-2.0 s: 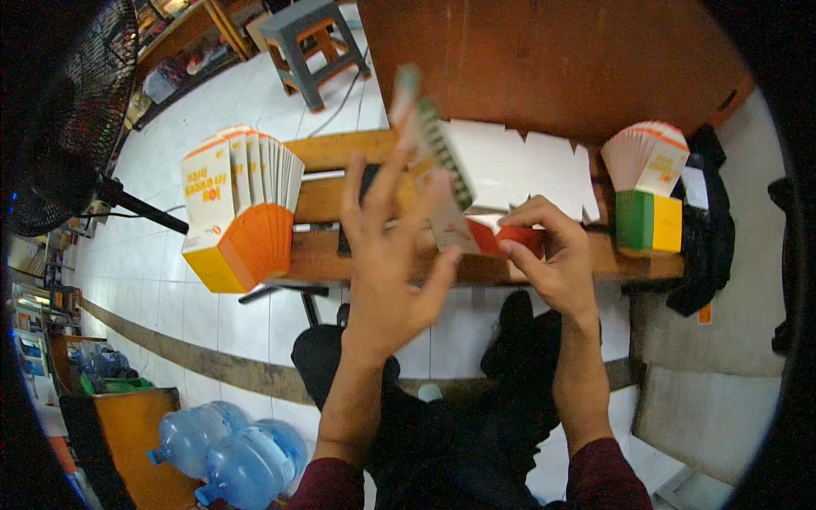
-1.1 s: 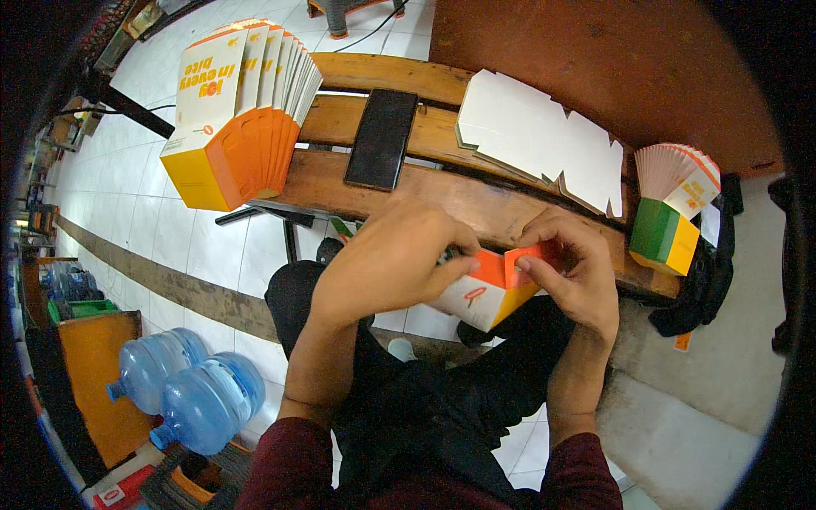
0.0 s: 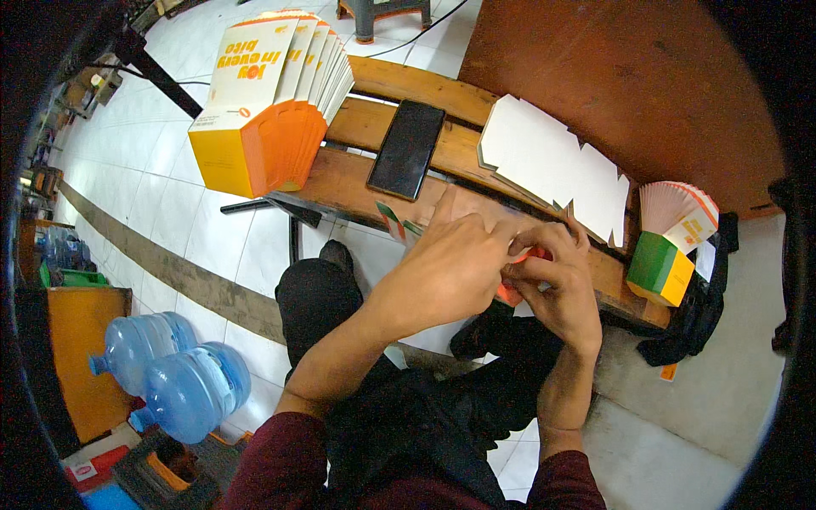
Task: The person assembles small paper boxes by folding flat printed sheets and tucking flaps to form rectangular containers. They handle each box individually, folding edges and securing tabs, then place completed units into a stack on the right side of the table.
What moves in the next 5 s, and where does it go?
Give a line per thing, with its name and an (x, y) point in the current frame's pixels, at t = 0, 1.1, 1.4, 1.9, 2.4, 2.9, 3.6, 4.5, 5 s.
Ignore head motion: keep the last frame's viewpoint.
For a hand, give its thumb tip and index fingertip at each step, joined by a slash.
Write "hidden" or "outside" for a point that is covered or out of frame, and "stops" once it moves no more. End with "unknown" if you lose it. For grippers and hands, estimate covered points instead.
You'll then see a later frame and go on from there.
printed paper clamshell box: (507, 283) (497, 338) (494, 325) (496, 305) (580, 209) (553, 198) (568, 196) (555, 189) (549, 196)
left hand: (494, 269)/(499, 242) (489, 317)/(514, 273) (490, 316)/(506, 269) (506, 268)/(505, 240) (531, 224)/(534, 203) (529, 217)/(538, 192) (511, 189)/(512, 171) (504, 253)/(534, 233) (506, 238)/(523, 225)
right hand: (509, 282)/(512, 273) (499, 325)/(496, 312) (495, 320)/(490, 312) (518, 263)/(527, 248) (571, 241)/(584, 222) (558, 219)/(568, 204) (548, 218)/(563, 204) (525, 261)/(532, 255) (534, 248)/(545, 240)

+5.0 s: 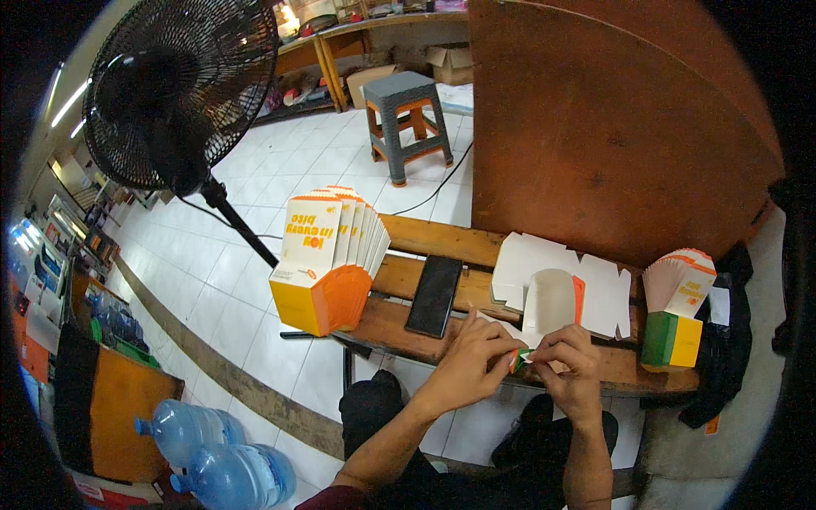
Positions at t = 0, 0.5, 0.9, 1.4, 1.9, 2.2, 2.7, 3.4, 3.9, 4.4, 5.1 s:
printed paper clamshell box: (538, 321) (545, 326) (547, 320) (544, 373) (520, 344) (444, 341) (509, 381) (515, 365) (512, 362) (510, 367) (508, 331)
left hand: (508, 360)/(521, 348) (508, 361)/(523, 352) (517, 365)/(529, 357) (520, 395)/(531, 374) (496, 329)/(496, 322) (500, 330)/(493, 316) (509, 339)/(480, 308) (515, 334)/(516, 321) (514, 339)/(517, 324) (514, 345)/(518, 334) (498, 327)/(498, 316)
right hand: (531, 364)/(536, 356) (533, 364)/(538, 357) (537, 368)/(541, 359) (584, 347)/(582, 340) (476, 407)/(536, 316) (497, 383)/(508, 335) (546, 344)/(544, 338) (547, 341)/(549, 333) (531, 343)/(534, 337) (535, 346)/(538, 341) (504, 352)/(527, 313)

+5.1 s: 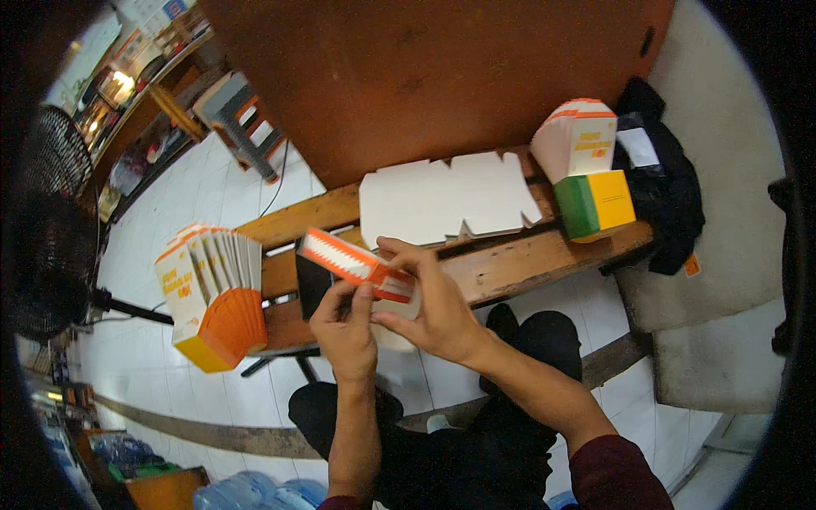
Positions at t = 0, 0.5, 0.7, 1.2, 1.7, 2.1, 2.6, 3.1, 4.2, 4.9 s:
printed paper clamshell box: (377, 283) (404, 340) (414, 336) (408, 344) (403, 283) (372, 284) (643, 194) (581, 171) (590, 175) (590, 175)
printed paper clamshell box: (449, 199) (449, 199) (449, 199) (449, 199) (449, 199) (449, 199) (449, 199) (449, 199) (435, 202) (453, 232)
left hand: (367, 284)/(365, 272) (323, 281)/(351, 262) (338, 282)/(362, 267) (351, 272)/(375, 277) (360, 264)/(391, 268) (341, 270)/(348, 259) (406, 293)/(407, 244) (383, 282)/(388, 254) (386, 289)/(384, 265) (414, 275)/(412, 261)
right hand: (383, 307)/(384, 257) (400, 281)/(400, 273) (403, 259)/(402, 285) (411, 273)/(417, 291) (436, 246)/(430, 251) (454, 286)/(419, 273) (659, 240)/(654, 206) (585, 178)/(598, 145) (420, 200)/(425, 193) (449, 227)/(445, 221)

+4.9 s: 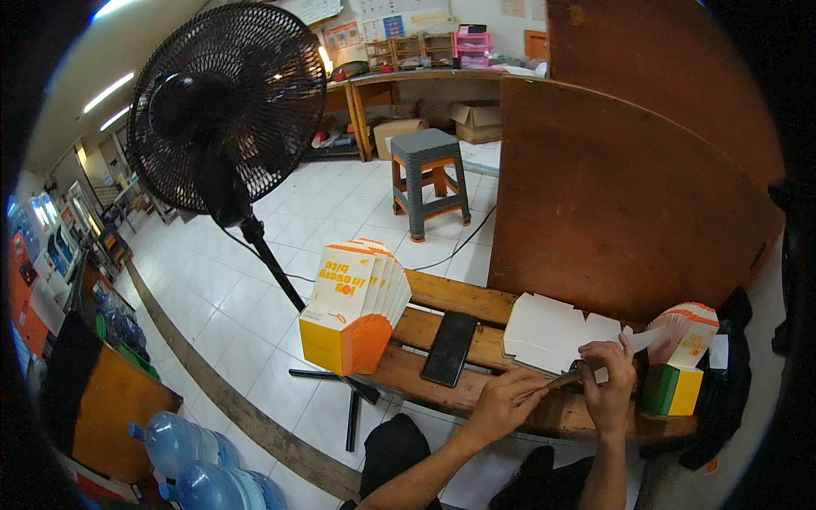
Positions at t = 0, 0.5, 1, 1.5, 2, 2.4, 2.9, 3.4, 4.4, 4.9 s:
printed paper clamshell box: (576, 370) (545, 384) (571, 357) (550, 357) (568, 379) (500, 386) (532, 403) (523, 411) (516, 418) (511, 406)
left hand: (539, 387)/(542, 376) (528, 386)/(527, 373) (521, 392)/(532, 375) (523, 402)/(538, 384) (521, 421)/(535, 399) (510, 420)/(504, 401) (515, 380)/(515, 370) (514, 380)/(515, 367) (521, 385)/(522, 372) (526, 389)/(532, 372)
right hand: (583, 365)/(585, 360) (546, 390)/(546, 389) (547, 398)/(547, 393) (543, 401)/(548, 390) (589, 395)/(595, 355) (523, 439)/(536, 401) (559, 389)/(559, 385) (557, 387)/(560, 386) (531, 386)/(534, 386) (536, 387)/(539, 389)

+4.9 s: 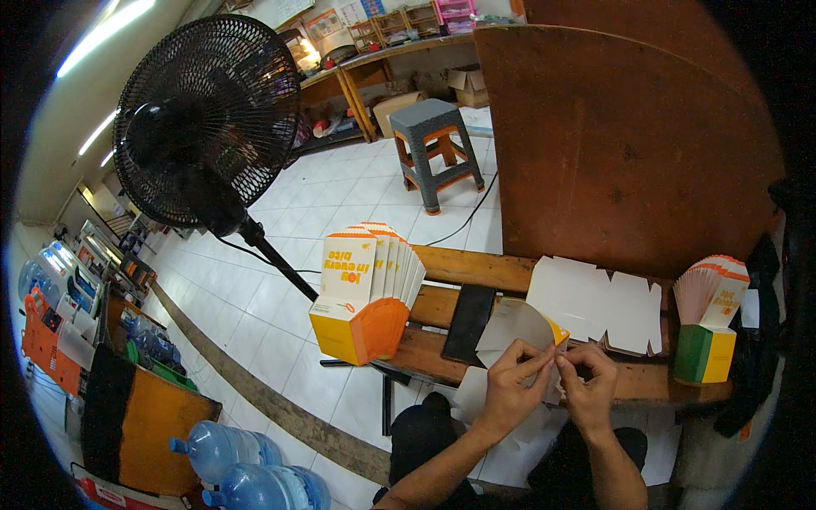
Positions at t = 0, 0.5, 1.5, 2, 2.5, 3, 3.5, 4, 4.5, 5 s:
printed paper clamshell box: (535, 382) (538, 379) (559, 404) (569, 376) (577, 341) (536, 343) (512, 335) (514, 351) (518, 342) (507, 312)
left hand: (549, 364)/(554, 345) (547, 364)/(551, 345) (533, 374)/(526, 342) (535, 373)/(535, 371) (531, 403)/(544, 395) (520, 346)/(519, 328) (515, 354)/(510, 329) (529, 374)/(520, 356) (544, 371)/(534, 356) (517, 350)/(510, 330)
right hand: (560, 361)/(564, 362) (560, 360)/(561, 354) (608, 336)/(597, 336) (627, 323)/(634, 300) (626, 348)/(630, 341) (566, 375)/(565, 356) (566, 375)/(569, 362) (574, 362)/(577, 362) (563, 366)/(569, 366) (566, 367)/(574, 327)

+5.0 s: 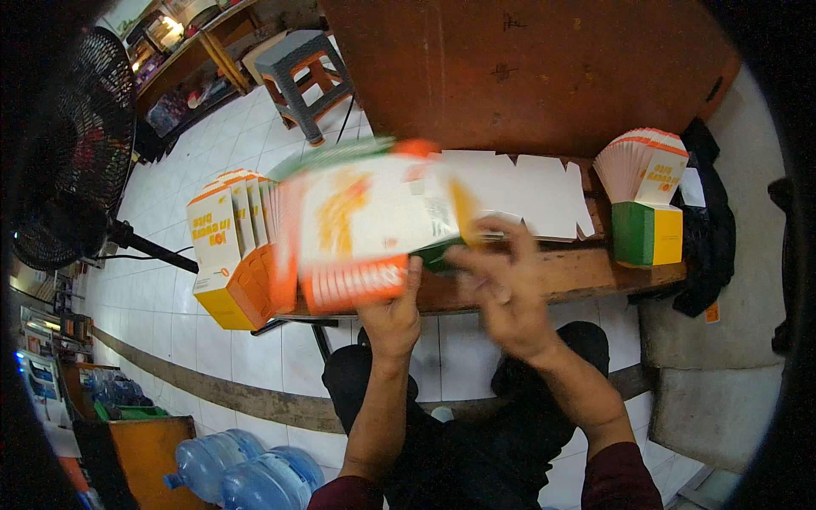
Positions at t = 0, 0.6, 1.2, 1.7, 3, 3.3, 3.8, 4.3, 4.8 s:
printed paper clamshell box: (389, 223) (439, 274) (482, 346) (477, 354) (495, 253) (512, 254) (477, 252) (472, 247) (489, 246)
left hand: (413, 264)/(400, 243) (388, 275)/(338, 238) (465, 336)/(462, 329) (467, 338)/(467, 333) (473, 296)/(473, 285) (454, 280)/(451, 259) (461, 317)/(481, 282) (458, 320)/(481, 281) (456, 297)/(466, 257)
right hand: (478, 272)/(472, 223) (493, 310)/(480, 276) (500, 346)/(493, 338) (491, 344)/(486, 341) (501, 284)/(506, 271) (485, 301)/(478, 298) (483, 314)/(478, 311) (484, 311)/(483, 307) (486, 295)/(489, 290)

